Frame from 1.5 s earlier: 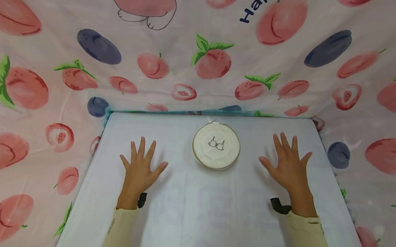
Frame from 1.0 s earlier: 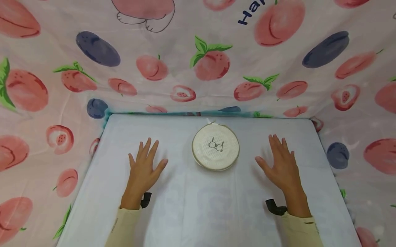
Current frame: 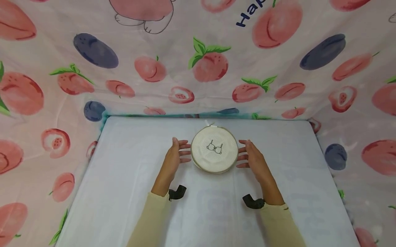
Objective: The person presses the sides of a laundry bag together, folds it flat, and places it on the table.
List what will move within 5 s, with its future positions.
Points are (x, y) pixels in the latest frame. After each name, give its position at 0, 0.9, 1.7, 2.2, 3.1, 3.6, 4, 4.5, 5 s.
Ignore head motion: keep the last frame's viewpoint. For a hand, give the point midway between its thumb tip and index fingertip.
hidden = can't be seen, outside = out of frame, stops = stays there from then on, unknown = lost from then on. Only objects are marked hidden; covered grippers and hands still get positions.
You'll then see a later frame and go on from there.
left hand: (184, 139) (199, 143) (201, 145) (201, 145) (202, 145) stops
right hand: (243, 140) (236, 144) (231, 145) (230, 144) stops

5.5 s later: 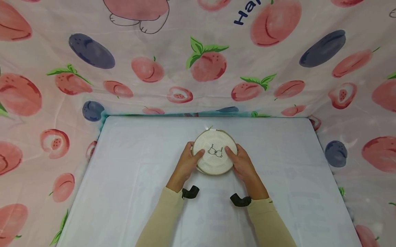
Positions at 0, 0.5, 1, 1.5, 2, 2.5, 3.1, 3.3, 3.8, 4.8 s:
round white mesh laundry bag: (215, 152) (215, 152) (215, 153) (214, 154) (214, 156) (215, 158) stops
left hand: (203, 146) (203, 147) (203, 148) (203, 149) (202, 151) (200, 151) (201, 152) (201, 152) (210, 158) unknown
right hand: (226, 145) (229, 144) (227, 146) (227, 146) (227, 149) (229, 146) (229, 149) (229, 150) (221, 156) (218, 157)

